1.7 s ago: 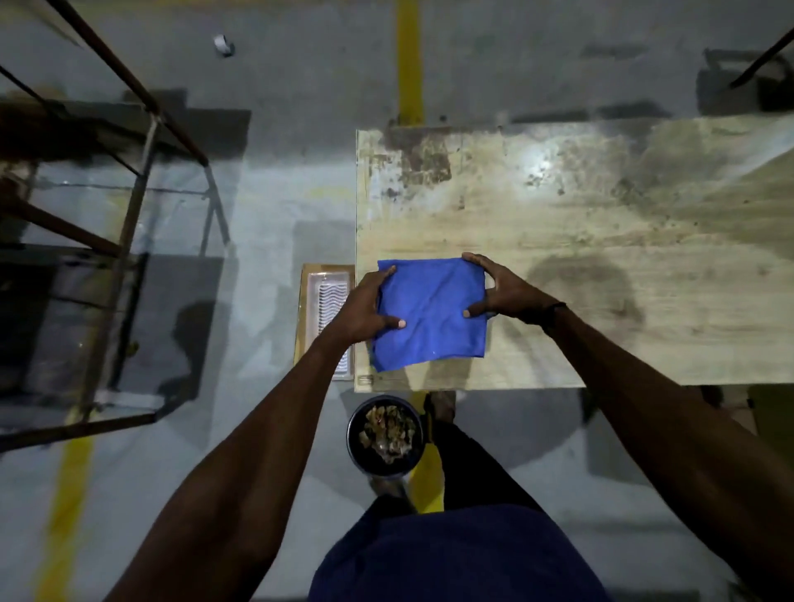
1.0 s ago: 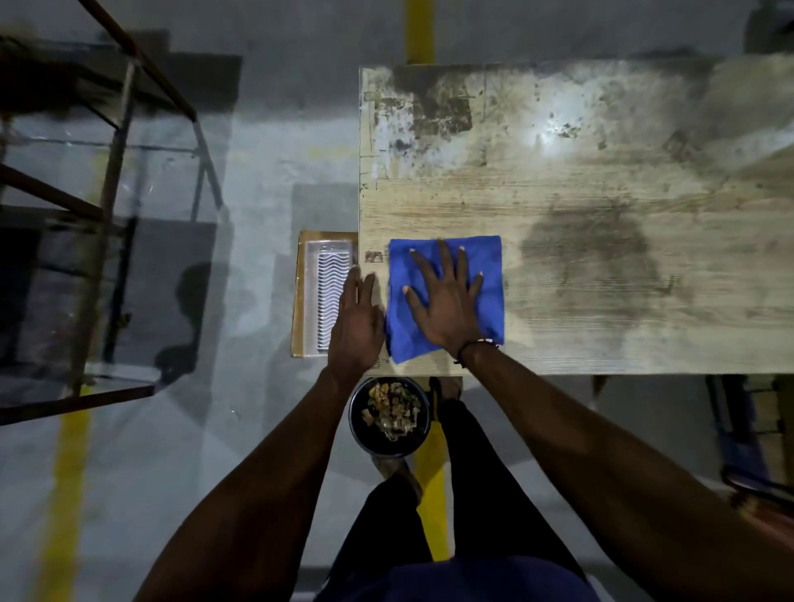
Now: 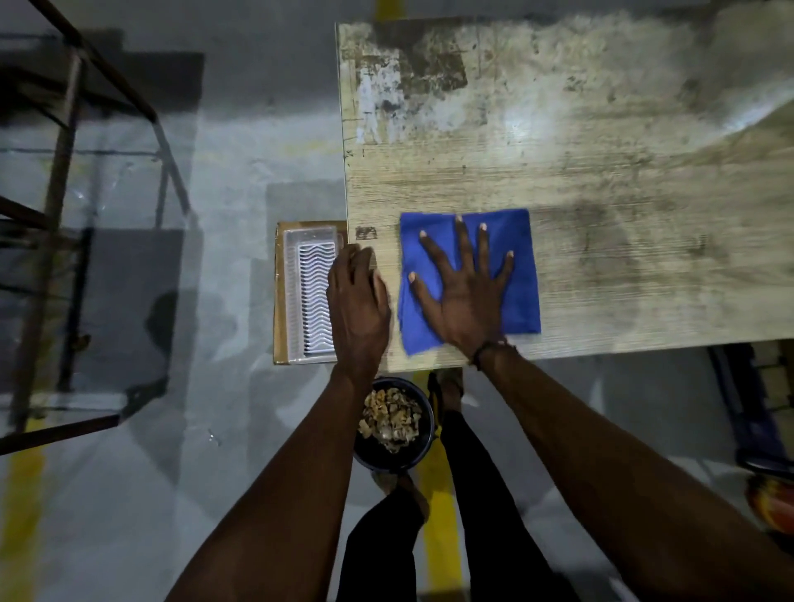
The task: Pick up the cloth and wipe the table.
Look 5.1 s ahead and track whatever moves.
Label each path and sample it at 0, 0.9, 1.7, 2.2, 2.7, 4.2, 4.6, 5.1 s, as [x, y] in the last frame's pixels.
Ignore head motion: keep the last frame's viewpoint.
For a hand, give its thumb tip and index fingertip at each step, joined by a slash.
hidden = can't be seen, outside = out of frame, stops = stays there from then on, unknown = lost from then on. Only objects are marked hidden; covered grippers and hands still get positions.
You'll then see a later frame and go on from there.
blue folded cloth: [469, 278] [501, 229] [464, 210] [465, 193] [466, 238] [483, 116] [465, 106] [469, 64]
left hand: [371, 272]/[364, 253] [387, 212]/[379, 194] [378, 151]/[372, 137] [379, 150]/[373, 137] [380, 148]/[374, 138] [381, 94]/[374, 75] [380, 92]/[375, 67] [383, 90]/[377, 65]
right hand: [415, 275]/[431, 235] [448, 227]/[465, 187] [414, 216]/[426, 173] [414, 193]/[431, 152] [414, 236]/[430, 196] [432, 117]/[450, 78] [416, 110]/[431, 71] [420, 62]/[440, 29]

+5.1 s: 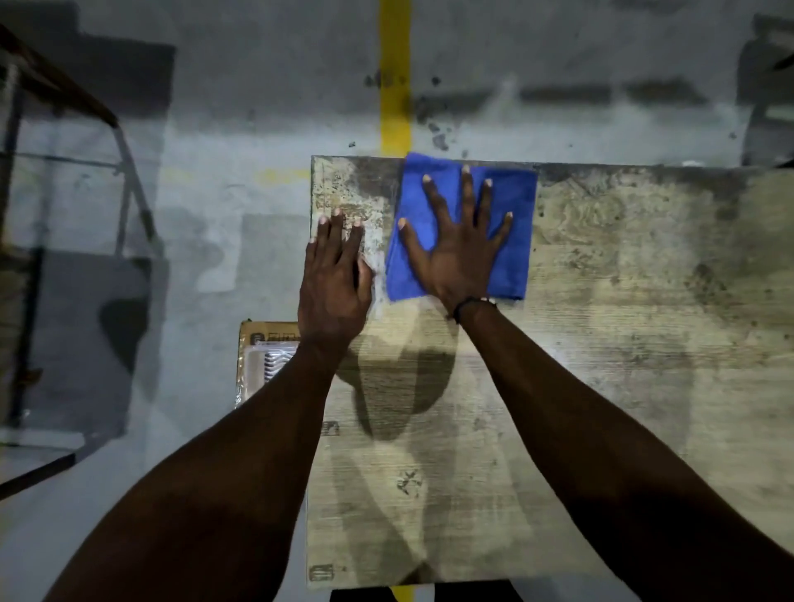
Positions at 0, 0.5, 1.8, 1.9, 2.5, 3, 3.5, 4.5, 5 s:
blue folded cloth: [463, 230] [464, 208] [436, 211] [443, 236] [389, 233] [439, 429] [509, 462] [559, 488] [548, 416]
left hand: [360, 258]/[356, 222] [359, 260]/[356, 221] [358, 259]/[354, 222] [358, 259]/[354, 222] [327, 298]/[313, 264] [323, 361]/[317, 326] [357, 359]/[350, 318] [400, 463]/[387, 424] [408, 365]/[403, 344]
right hand: [406, 223]/[434, 180] [410, 197]/[438, 155] [379, 214]/[398, 167] [387, 243]/[403, 196] [328, 250]/[336, 200] [380, 437]/[393, 389] [448, 452]/[473, 407] [496, 471]/[528, 428] [487, 405]/[517, 363]

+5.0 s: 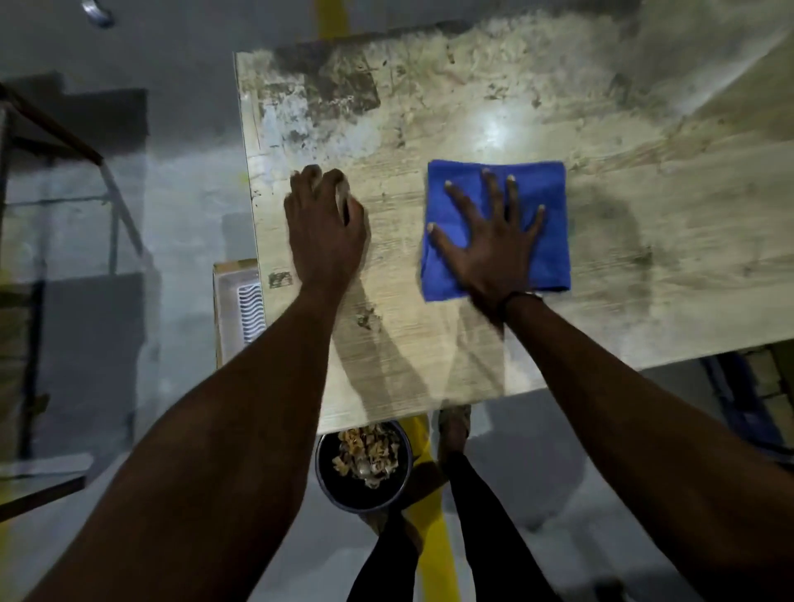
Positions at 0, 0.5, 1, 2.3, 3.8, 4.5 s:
blue folded cloth: [496, 228] [472, 205] [446, 259] [447, 248] [389, 96] [436, 63]
left hand: [346, 199]/[340, 185] [347, 196]/[340, 181] [344, 200]/[339, 183] [344, 185]/[340, 170] [329, 128]/[329, 111] [330, 127]/[331, 109]
right hand: [434, 229]/[455, 186] [411, 205]/[433, 161] [385, 279]/[392, 227] [389, 260]/[398, 209] [341, 110]/[346, 69] [379, 53]/[401, 18]

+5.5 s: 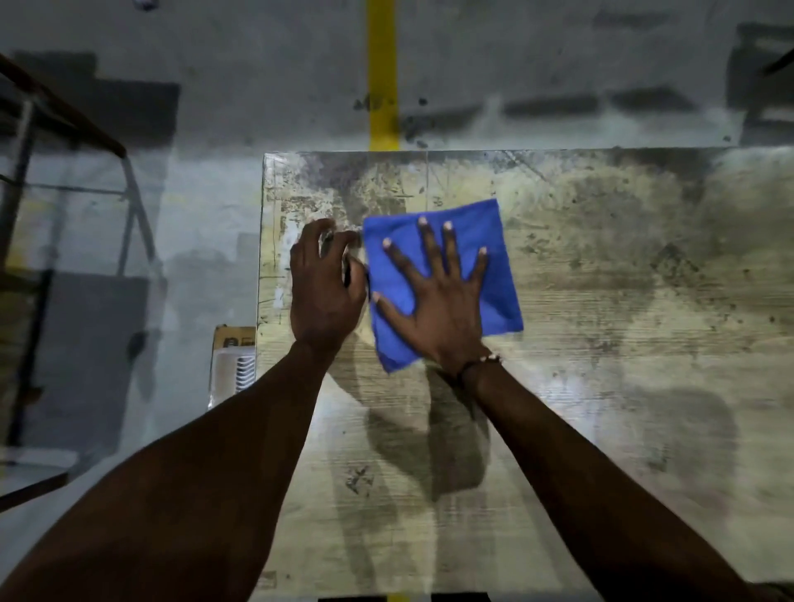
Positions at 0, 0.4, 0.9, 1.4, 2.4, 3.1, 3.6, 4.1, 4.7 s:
blue folded cloth: [442, 281] [451, 290] [441, 350] [441, 411] [531, 506] [610, 452] [616, 378] [609, 328] [578, 329]
left hand: [349, 259]/[354, 242] [349, 261]/[353, 241] [350, 260]/[353, 242] [352, 260]/[356, 244] [380, 460]/[368, 420] [413, 441]/[400, 402] [437, 321]/[427, 291] [437, 317]/[426, 289] [437, 314]/[426, 283]
right hand: [379, 294]/[395, 240] [387, 299]/[408, 245] [374, 363]/[391, 306] [376, 429]/[391, 370] [461, 500]/[494, 446] [538, 443]/[571, 394] [548, 370]/[577, 322] [541, 323]/[569, 276] [513, 320]/[549, 275]

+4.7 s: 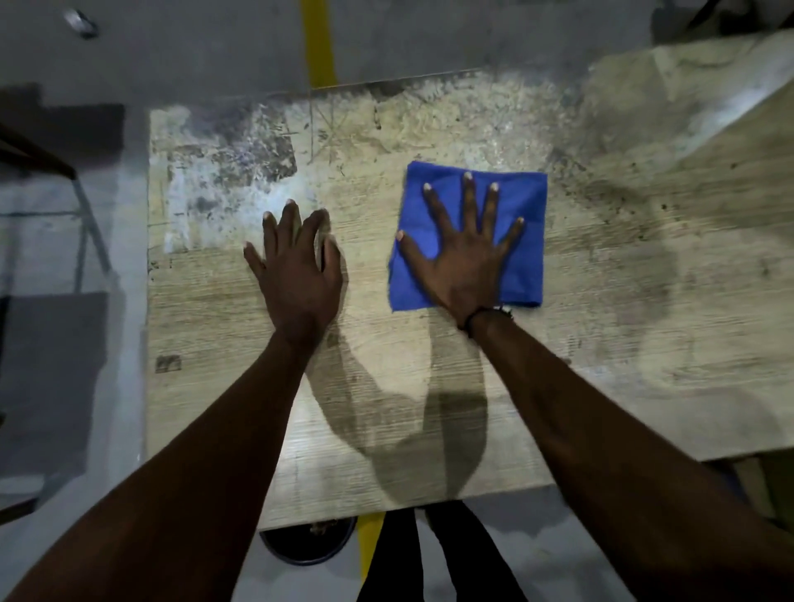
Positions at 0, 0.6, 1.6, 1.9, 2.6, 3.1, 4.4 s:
blue folded cloth: [470, 237] [450, 227] [437, 150] [441, 120] [419, 160] [417, 195] [468, 137]
left hand: [327, 239]/[316, 212] [326, 163]/[311, 136] stops
right hand: [404, 236]/[435, 189] [387, 227]/[419, 176] [376, 151]/[406, 105] [381, 119]/[408, 78] [359, 166]/[381, 119] [356, 203]/[377, 153] [406, 133]/[437, 94]

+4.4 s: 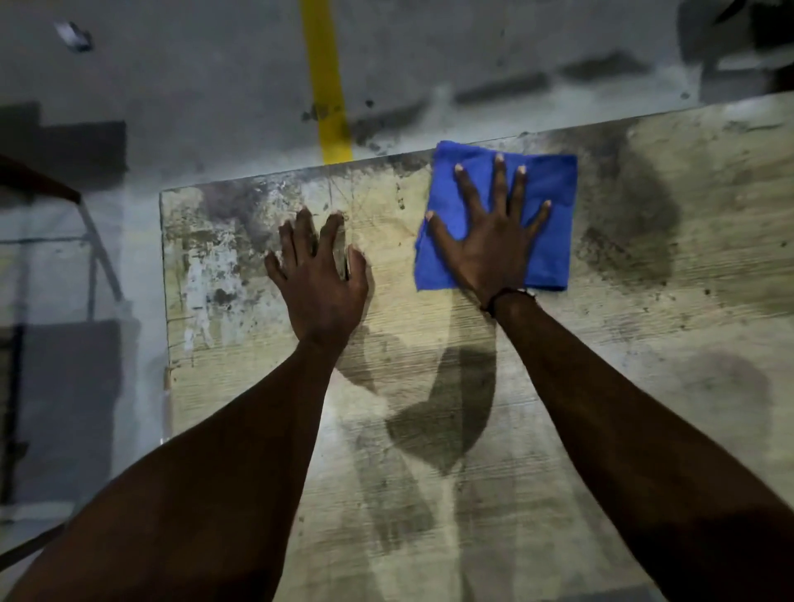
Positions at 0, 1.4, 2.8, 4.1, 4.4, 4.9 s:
blue folded cloth: [499, 220] [508, 284] [551, 506] [677, 392] [625, 497] [620, 455]
left hand: [350, 248]/[331, 217] [352, 252]/[331, 220] [407, 408]/[378, 366] [504, 397]/[479, 356] stops
right hand: [433, 217]/[465, 171] [440, 288]/[467, 235] [479, 509]/[503, 448] [605, 388]/[636, 333] [550, 502]/[574, 441] [548, 458]/[575, 398]

